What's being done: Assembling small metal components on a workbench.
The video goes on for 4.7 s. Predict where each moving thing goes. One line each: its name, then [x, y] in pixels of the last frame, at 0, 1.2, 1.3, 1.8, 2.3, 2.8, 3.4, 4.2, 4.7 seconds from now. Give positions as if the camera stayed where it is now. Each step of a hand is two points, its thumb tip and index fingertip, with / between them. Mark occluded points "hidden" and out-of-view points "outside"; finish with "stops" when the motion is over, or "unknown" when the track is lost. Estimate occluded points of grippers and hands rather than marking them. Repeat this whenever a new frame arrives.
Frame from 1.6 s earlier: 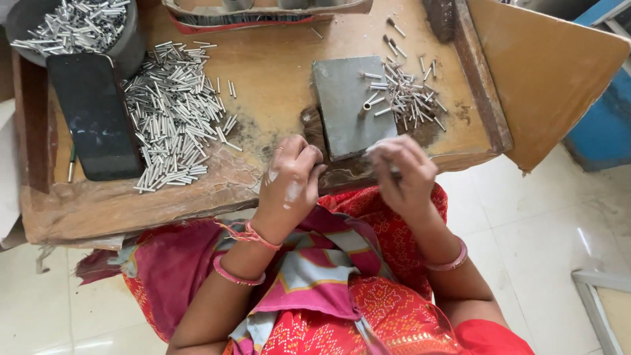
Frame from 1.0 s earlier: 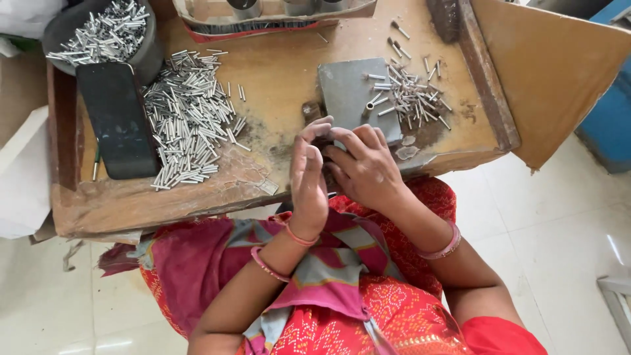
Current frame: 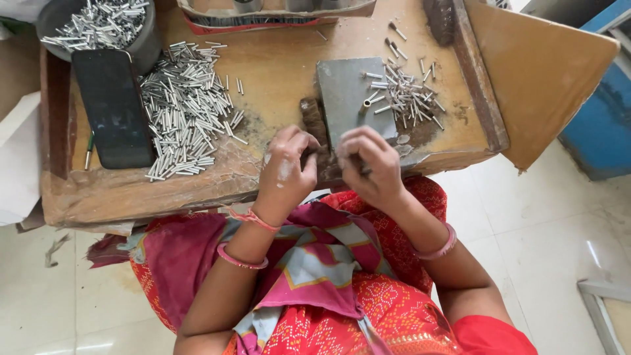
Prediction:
short brass tube: [365, 106] [365, 106] [365, 106] [365, 106] [370, 105] [360, 120] [359, 116] [357, 120] [348, 123]
small tuft of brown bristles: hidden [350, 171] [353, 172] [367, 163] [383, 144] [365, 119] [364, 119] [362, 119] [365, 164]
left hand: [313, 157]/[313, 148] [348, 179]/[356, 163] [347, 179]/[353, 174] [364, 161]/[366, 163] [375, 111]/[368, 100] [361, 128]/[352, 119] [357, 127]/[351, 118] [358, 130]/[349, 124] [364, 165]/[359, 165]
right hand: [344, 158]/[347, 152] [359, 173]/[354, 169] [358, 175]/[351, 172] [369, 166]/[375, 161] [389, 145]/[386, 141] [372, 108]/[371, 105] [362, 126]/[363, 91] [366, 112]/[368, 108] [382, 158]/[381, 157]

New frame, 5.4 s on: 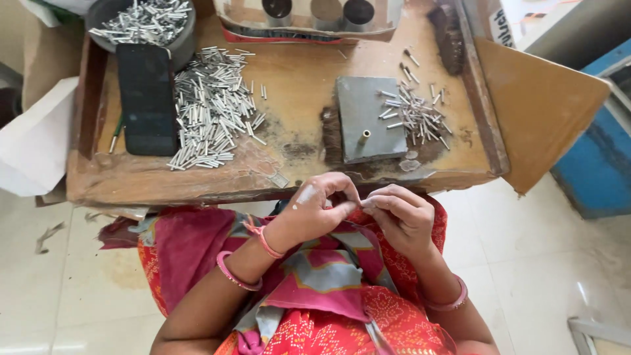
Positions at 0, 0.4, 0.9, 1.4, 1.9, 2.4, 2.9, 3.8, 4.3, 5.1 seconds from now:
small silver ferrule: hidden hidden hidden hidden [378, 196] [372, 193] [368, 197] [370, 197] [367, 199] [369, 206]
small tuft of brown bristles: [360, 204] [364, 200] [371, 199] [378, 199] [385, 198] hidden hidden hidden hidden hidden
left hand: [353, 206]/[353, 202] [266, 149]/[277, 139] [370, 190]/[378, 179] [367, 204]/[380, 190] [372, 199]/[368, 195] [365, 198]/[362, 194] [366, 203]/[362, 199] [365, 195]/[362, 199] [363, 199]/[357, 197] [367, 204]/[357, 208]
right hand: [367, 207]/[370, 203] [367, 199]/[369, 196] [388, 185]/[382, 184] [386, 204]/[379, 194] [394, 200]/[394, 195] [385, 199]/[386, 192] [376, 201]/[377, 195] [380, 202]/[379, 196] [373, 202]/[376, 196] [371, 210]/[376, 207]

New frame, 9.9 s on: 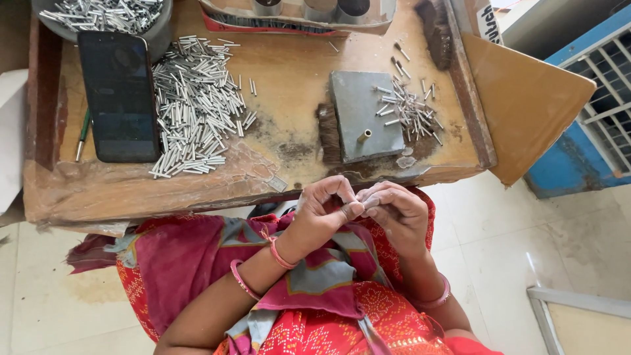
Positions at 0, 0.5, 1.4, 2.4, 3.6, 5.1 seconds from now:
small silver ferrule: [360, 204] [353, 192] hidden hidden hidden hidden
left hand: [362, 207]/[350, 210] [355, 197]/[345, 201] [346, 316]/[334, 293] [315, 109]/[312, 118] [305, 129]/[306, 119] [347, 197]/[343, 196]
right hand: [366, 209]/[367, 206] [358, 198]/[355, 195] [368, 178]/[366, 169] [366, 131]/[374, 107] [322, 129]/[322, 121] [353, 199]/[357, 194]

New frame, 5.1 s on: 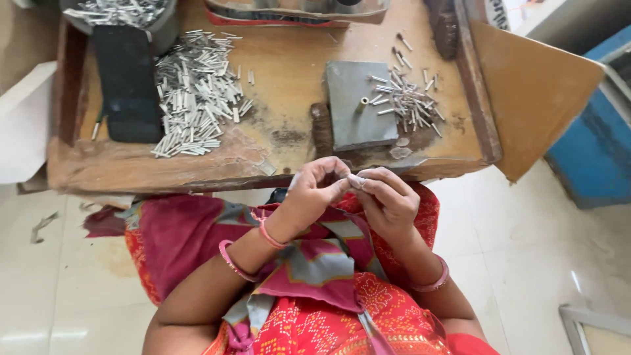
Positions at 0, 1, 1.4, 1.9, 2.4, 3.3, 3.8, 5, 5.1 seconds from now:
small silver ferrule: hidden [242, 120] [242, 120] [242, 120] [242, 120] hidden hidden [356, 176] [357, 179]
small tuft of brown bristles: [350, 180] [362, 157] [364, 155] [360, 155] [359, 157] [360, 161] [349, 162] [362, 178] [362, 181]
left hand: [350, 183]/[346, 183] [320, 189]/[336, 163] [324, 221]/[344, 192] [224, 188]/[234, 176] [261, 252]/[288, 225] [251, 129]/[255, 122] [309, 143]/[310, 136] [349, 183]/[348, 176] [349, 185]/[345, 180]
right hand: [355, 185]/[358, 179] [365, 157]/[367, 150] [367, 153]/[368, 149] [364, 154]/[364, 150] [362, 156]/[365, 154] [364, 160]/[366, 157] [352, 161]/[355, 158] [371, 184]/[375, 178] [370, 186]/[372, 180]

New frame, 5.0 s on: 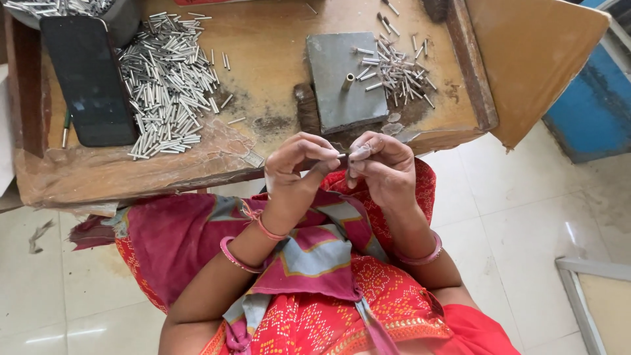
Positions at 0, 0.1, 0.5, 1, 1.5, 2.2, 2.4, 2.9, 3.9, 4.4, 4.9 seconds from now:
small silver ferrule: [340, 156] [342, 159] [342, 163] [339, 161] [344, 167] [346, 170] [347, 172] [348, 174] [342, 156] hidden hidden
left hand: [335, 163]/[333, 156] [336, 165]/[330, 161] [337, 169]/[330, 165] [336, 169]/[332, 166] [340, 170]/[335, 169] [342, 171]/[334, 170] [342, 171]/[335, 173] [345, 173]/[335, 178] [339, 157]/[330, 163] [308, 81]/[310, 71] [272, 57]/[298, 48]
right hand: [359, 162]/[362, 156] [357, 164]/[359, 158] [357, 164]/[356, 159] [347, 166]/[352, 161] [351, 167]/[353, 160] [350, 170]/[358, 168] [350, 173]/[358, 171] [351, 176]/[358, 172] [345, 173]/[349, 161] [387, 99]/[393, 93] [310, 131]/[306, 120]

